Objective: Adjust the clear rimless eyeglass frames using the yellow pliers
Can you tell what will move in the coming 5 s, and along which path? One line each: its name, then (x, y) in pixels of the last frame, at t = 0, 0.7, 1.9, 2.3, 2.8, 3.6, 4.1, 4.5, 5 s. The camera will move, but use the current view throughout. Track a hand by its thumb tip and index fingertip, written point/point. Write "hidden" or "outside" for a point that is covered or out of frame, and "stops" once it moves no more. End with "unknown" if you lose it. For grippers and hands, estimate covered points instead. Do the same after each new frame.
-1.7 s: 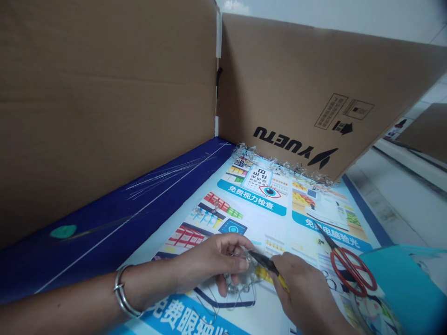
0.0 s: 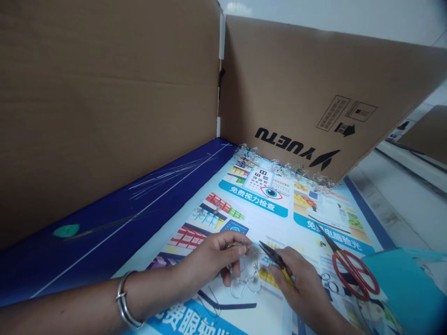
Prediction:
yellow-handled pliers: (277, 260) (273, 263) (272, 258) (275, 259) (275, 259) (274, 260) (271, 259) (269, 262) (267, 266)
left hand: (252, 247)/(251, 247) (252, 249)/(253, 251) (249, 244)/(251, 254) (245, 242)/(244, 257) (240, 248)/(250, 246) (241, 247)/(239, 254) (245, 244)/(246, 253) (243, 243)/(243, 252) (244, 243)/(239, 253)
right hand: (275, 266)/(272, 257) (265, 270)/(266, 273) (261, 268)/(262, 266) (263, 269)/(265, 270) (264, 270)/(266, 271) (264, 269)/(267, 272) (263, 268)/(266, 272) (261, 270)/(265, 275) (260, 273)/(266, 280)

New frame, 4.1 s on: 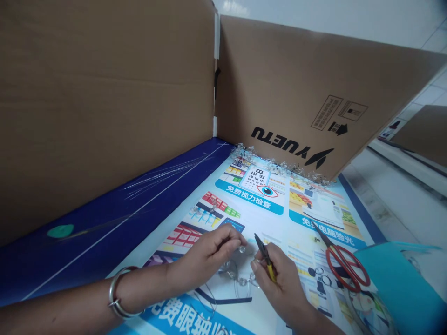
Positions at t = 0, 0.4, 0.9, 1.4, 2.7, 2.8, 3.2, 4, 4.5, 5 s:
yellow-handled pliers: (265, 254) (263, 257) (261, 261) (261, 260) (262, 261) (262, 261) (262, 261) (256, 264) (264, 260) (257, 267)
clear rimless wire eyeglass frames: (239, 274) (237, 274) (236, 276) (235, 276) (235, 272) (234, 272) (234, 272) (226, 273) stops
left hand: (239, 240)/(240, 248) (237, 239)/(238, 247) (238, 239)/(234, 249) (240, 239)/(235, 250) (233, 243)/(232, 249) (234, 242)/(232, 248) (234, 241)/(231, 247) (234, 234)/(232, 245) (230, 235)/(229, 248) (231, 239)/(230, 249)
right hand: (256, 262)/(260, 267) (255, 264)/(259, 269) (254, 267)/(260, 274) (255, 266)/(260, 273) (253, 267)/(260, 273) (253, 268)/(259, 273) (253, 268)/(259, 273) (250, 271)/(253, 272) (260, 268)/(260, 268) (259, 279)/(255, 274)

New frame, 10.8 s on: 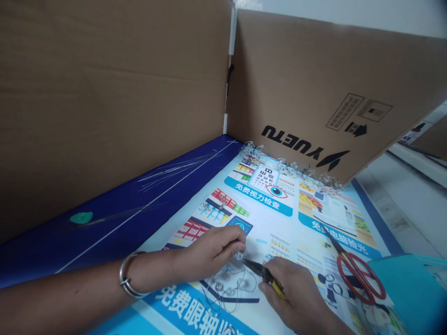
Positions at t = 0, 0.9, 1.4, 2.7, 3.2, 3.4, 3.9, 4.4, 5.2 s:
clear rimless wire eyeglass frames: (230, 280) (230, 281) (230, 280) (235, 275) (234, 275) (234, 275) (234, 272) (234, 269) (233, 273)
left hand: (243, 243)/(244, 251) (244, 244)/(243, 252) (243, 243)/(243, 252) (242, 243)/(244, 250) (242, 243)/(243, 250) (242, 243)/(243, 250) (242, 238)/(242, 246) (240, 233)/(240, 243) (242, 237)/(240, 247)

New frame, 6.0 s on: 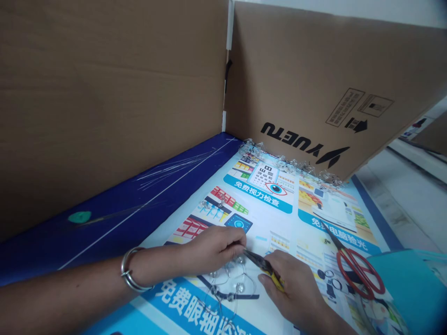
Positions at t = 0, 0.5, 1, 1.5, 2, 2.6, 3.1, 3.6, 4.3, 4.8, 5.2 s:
yellow-handled pliers: (265, 264) (265, 264) (269, 258) (269, 260) (264, 296) (249, 308) (229, 304) (249, 263) (263, 263) (287, 248) (266, 264)
clear rimless wire eyeglass frames: (232, 277) (232, 277) (232, 274) (234, 276) (233, 269) (233, 263) (232, 262) (241, 246) (253, 236) stops
thin bent wire piece: (211, 293) (211, 293) (211, 293) (211, 293) (211, 293) (211, 293) (211, 293) hidden hidden hidden (234, 253)
left hand: (242, 246)/(242, 252) (242, 246)/(243, 252) (240, 237)/(240, 242) (242, 252)/(242, 256) (236, 239)/(237, 243) (233, 231)/(232, 234) (233, 231)/(232, 233) (232, 230)/(238, 224) (200, 285)/(210, 291) (200, 297)/(202, 295) (233, 249)/(230, 249)
right hand: (265, 275)/(265, 273) (265, 275)/(265, 273) (267, 268)/(269, 268) (269, 273)/(271, 272) (275, 305)/(272, 302) (269, 305)/(260, 308) (251, 305)/(244, 307) (267, 270)/(260, 274) (271, 270)/(265, 267) (280, 254)/(279, 252) (269, 275)/(265, 262)

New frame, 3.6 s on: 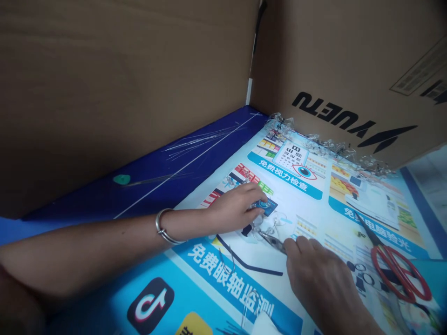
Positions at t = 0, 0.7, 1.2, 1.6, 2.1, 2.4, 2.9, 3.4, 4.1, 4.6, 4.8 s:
yellow-handled pliers: (278, 245) (295, 248) (328, 238) (299, 249) (315, 233) (315, 232) (316, 232) (317, 232) (317, 232) (326, 239) (335, 239)
clear rimless wire eyeglass frames: (265, 225) (279, 218) stops
white tissue: (264, 327) (264, 327) (264, 327) (264, 327) (264, 327) (264, 327) outside outside (282, 257) outside outside
thin bent wire piece: hidden hidden hidden (261, 232) (263, 240) hidden hidden hidden hidden hidden (285, 274)
left hand: (262, 209)/(269, 204) (231, 256)/(242, 265) (232, 267)/(234, 267) (267, 230)/(263, 229) (278, 236)/(271, 242) outside outside outside (289, 262)/(285, 265) outside (327, 284)/(317, 287)
right hand: (298, 255)/(290, 257) (302, 256)/(295, 251) (317, 242)/(316, 240) (300, 260)/(296, 246) (314, 243)/(313, 231) (312, 241)/(312, 228) (313, 242)/(312, 227) (313, 241)/(312, 227) (315, 242)/(314, 228) (323, 246)/(321, 233) (331, 246)/(329, 233)

